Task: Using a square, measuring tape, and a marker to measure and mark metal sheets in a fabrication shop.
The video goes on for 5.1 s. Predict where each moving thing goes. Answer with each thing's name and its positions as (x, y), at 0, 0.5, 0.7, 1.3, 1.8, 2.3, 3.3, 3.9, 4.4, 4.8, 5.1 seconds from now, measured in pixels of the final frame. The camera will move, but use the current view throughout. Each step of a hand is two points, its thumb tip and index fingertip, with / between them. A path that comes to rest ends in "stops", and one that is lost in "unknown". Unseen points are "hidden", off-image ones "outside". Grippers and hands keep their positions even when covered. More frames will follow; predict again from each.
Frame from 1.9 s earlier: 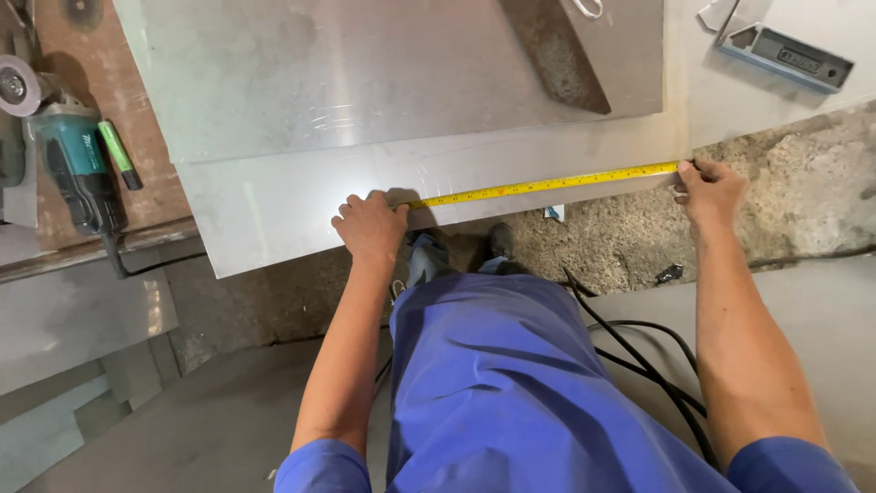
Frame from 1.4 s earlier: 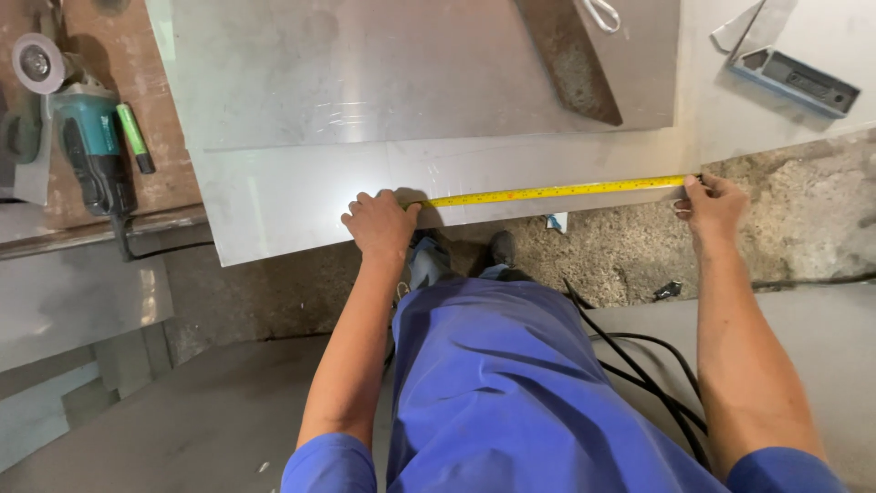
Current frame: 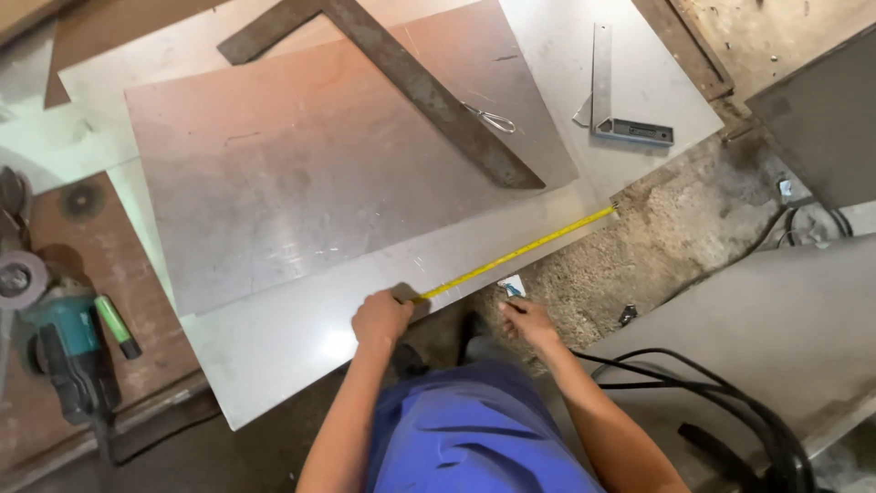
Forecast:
yellow tape measure: (509, 256) (561, 173) (543, 165) (528, 148) (527, 106) (526, 101) (532, 110) (556, 190) (405, 201) (487, 171) (517, 150)
left hand: (409, 305)/(392, 306) (467, 300)/(465, 308) (482, 314)/(474, 306) (443, 314)/(433, 323) (414, 250)/(391, 223) (426, 242)/(395, 217) (425, 231)/(395, 213) (476, 279)/(465, 274) (469, 295)/(466, 309) (485, 210)/(471, 210) (489, 215)/(482, 196)
right hand: (504, 306)/(503, 313) (475, 313)/(468, 311) (493, 307)/(486, 303) (552, 269)/(544, 277) (565, 198)/(561, 214) (567, 196)/(566, 211) (561, 180)/(568, 209) (531, 262)/(517, 275) (481, 322)/(481, 344) (548, 312)/(543, 327) (575, 279)/(576, 297)

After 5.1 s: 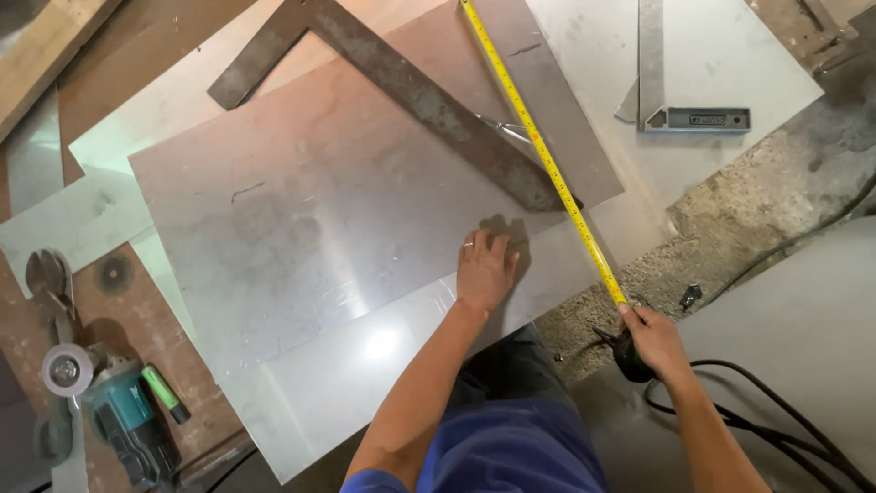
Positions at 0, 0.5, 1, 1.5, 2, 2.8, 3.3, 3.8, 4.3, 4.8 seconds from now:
yellow tape measure: (546, 160) (537, 150) (544, 166) (544, 162) (539, 160) (549, 159) (614, 127) (593, 107) (597, 123) (615, 140)
left hand: (515, 257)/(505, 235) (556, 204)/(551, 162) (555, 207)/(556, 170) (557, 206)/(557, 169) (556, 207)/(555, 170) (393, 388)/(369, 367) (386, 399)/(362, 377) (389, 380)/(353, 368) (399, 374)/(357, 367) (400, 377)/(359, 367)
right hand: (622, 310)/(625, 327) (619, 291)/(617, 307) (618, 290)/(615, 300) (611, 283)/(609, 291) (612, 283)/(606, 290) (616, 278)/(616, 282) (666, 255)/(661, 261) (674, 238)/(670, 246) (674, 240)/(674, 250) (679, 238)/(676, 250)

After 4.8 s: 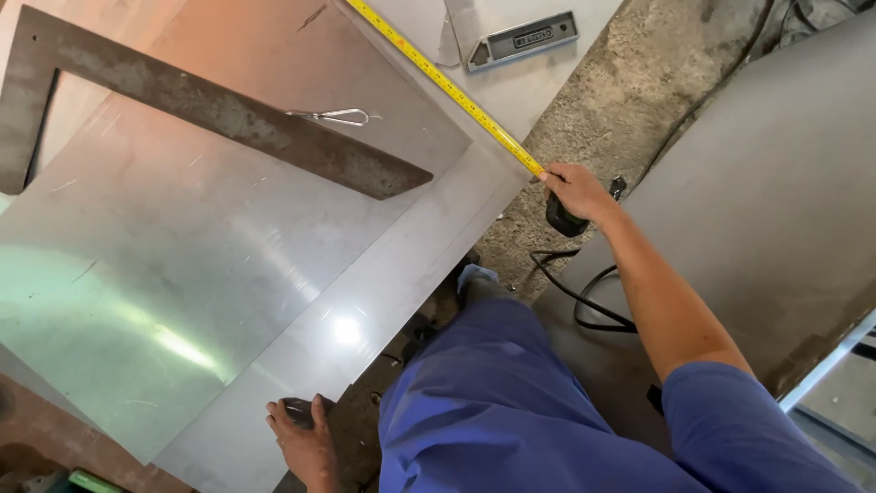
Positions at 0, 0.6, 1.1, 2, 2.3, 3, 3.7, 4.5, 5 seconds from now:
yellow tape measure: (452, 90) (438, 73) (429, 60) (477, 48) (485, 145) (144, 414) outside outside outside
left hand: (319, 399)/(278, 402) (321, 400)/(281, 405) (322, 400)/(280, 404) (330, 400)/(289, 408) (313, 401)/(301, 400) outside/(305, 490) outside outside outside
right hand: (542, 176)/(545, 186) (546, 176)/(547, 183) (545, 167)/(548, 180) (571, 151)/(580, 155) (476, 153)/(488, 169) (284, 385)/(300, 385) outside outside outside

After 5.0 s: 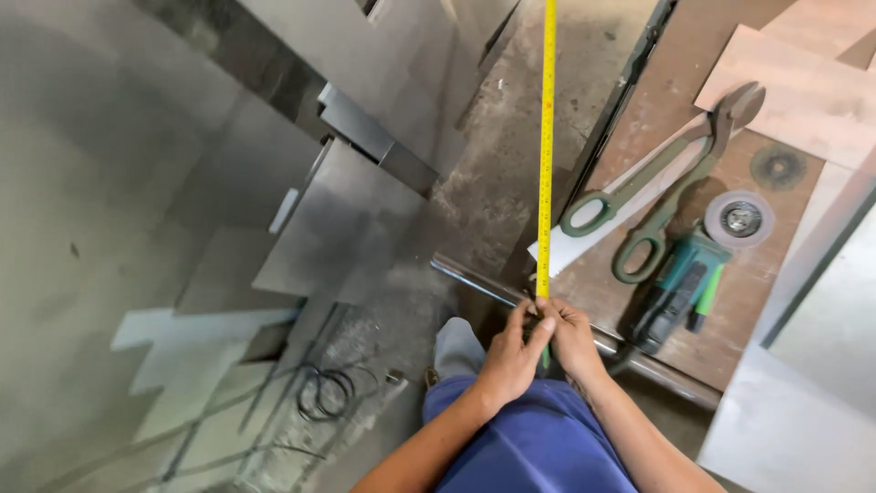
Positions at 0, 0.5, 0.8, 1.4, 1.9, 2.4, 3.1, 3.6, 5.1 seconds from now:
yellow tape measure: (546, 157) (513, 151) (507, 160) (509, 152) (515, 160) (505, 159) (519, 151) (521, 133) (558, 98)
long narrow metal sheet: (356, 62) (356, 62) (356, 62) (325, 38) (285, 128) (270, 145) outside stops
metal sheets with notched corners: hidden (390, 2) (390, 2) (390, 2) (390, 2) (390, 2) (390, 2) outside outside
left hand: (549, 322)/(529, 301) (324, 140)/(324, 155) (279, 61)/(269, 69) (278, 14)/(285, 39) (221, 131)/(229, 152) (219, 178)/(220, 200) (371, 82)/(347, 59) (376, 73)/(349, 51) outside
right hand: (544, 303)/(534, 318) (509, 300)/(498, 311) (511, 313)/(501, 327) (482, 275)/(469, 288) (499, 285)/(487, 298) (496, 282)/(486, 296) (489, 256)/(479, 271) (484, 227)/(471, 241) (490, 224)/(475, 236)

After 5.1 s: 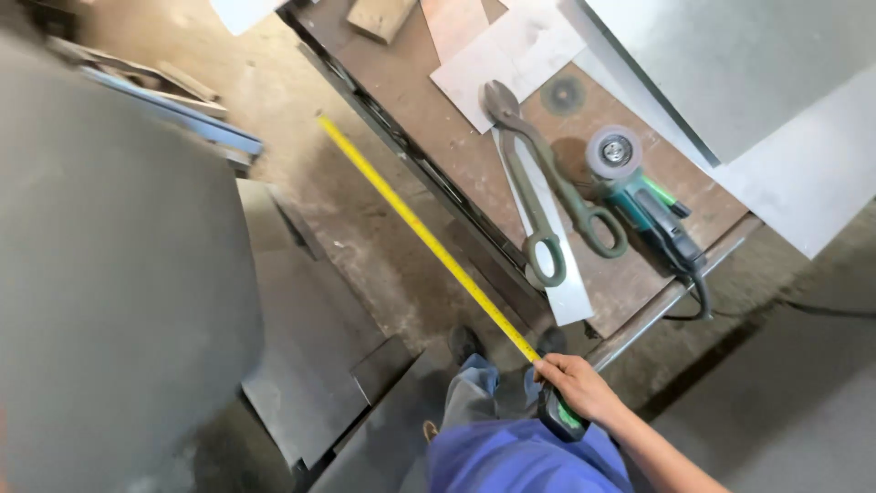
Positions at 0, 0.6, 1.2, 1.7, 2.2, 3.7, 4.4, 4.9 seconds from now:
yellow tape measure: (435, 246) (538, 164) (531, 154) (490, 140) (464, 143) (549, 121) (549, 218) (539, 212)
metal sheets with notched corners: (116, 260) (136, 94) (335, 170) (399, 172) (412, 178) (453, 164) (457, 157) (441, 129)
left hand: (37, 364)/(10, 369) outside (178, 216)/(183, 225) (281, 257)/(296, 260) (304, 264)/(320, 268) (377, 246)/(413, 276) (386, 240)/(417, 282) (388, 238)/(412, 288)
right hand: (538, 365)/(541, 381) (620, 355)/(606, 368) (549, 324)/(534, 340) (525, 307)/(517, 331) (516, 293)/(507, 315) (510, 287)/(493, 306) (468, 356)/(448, 369) (470, 334)/(454, 349)

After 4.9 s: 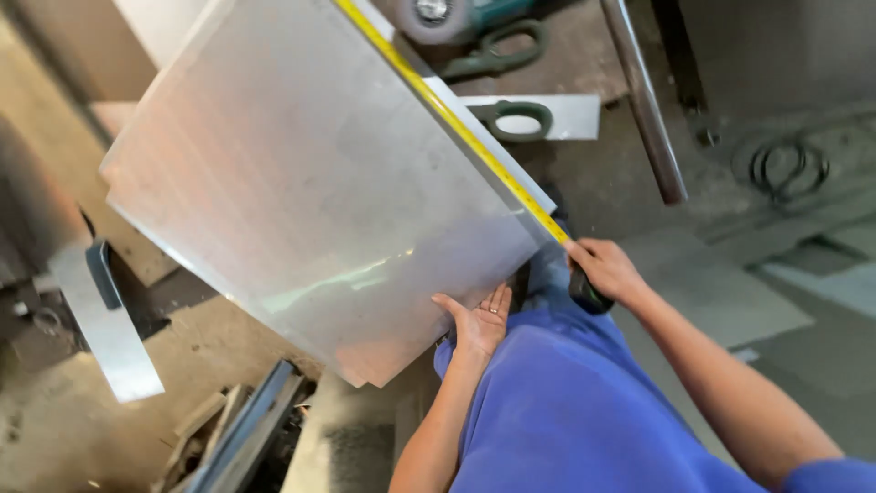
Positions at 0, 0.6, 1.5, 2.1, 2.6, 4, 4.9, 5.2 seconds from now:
yellow tape measure: (458, 126) (430, 102) (427, 98) (426, 97) (427, 96) (439, 121) (463, 277) (495, 274)
metal sheets with notched corners: (322, 192) (345, 174) (338, 174) (335, 174) (336, 175) (332, 199) (376, 201) (375, 208)
left hand: (435, 294)/(489, 281) (429, 298)/(483, 280) (432, 292)/(485, 279) (435, 291)/(485, 282) (435, 290)/(481, 275) (457, 286)/(486, 279) (454, 320)/(482, 283) (449, 337)/(476, 284)
right hand: (568, 246)/(575, 266) (561, 239)/(568, 262) (558, 237)/(565, 261) (558, 236)/(565, 260) (559, 234)/(566, 258) (571, 236)/(582, 264) (605, 187)/(637, 183) (615, 172)/(645, 161)

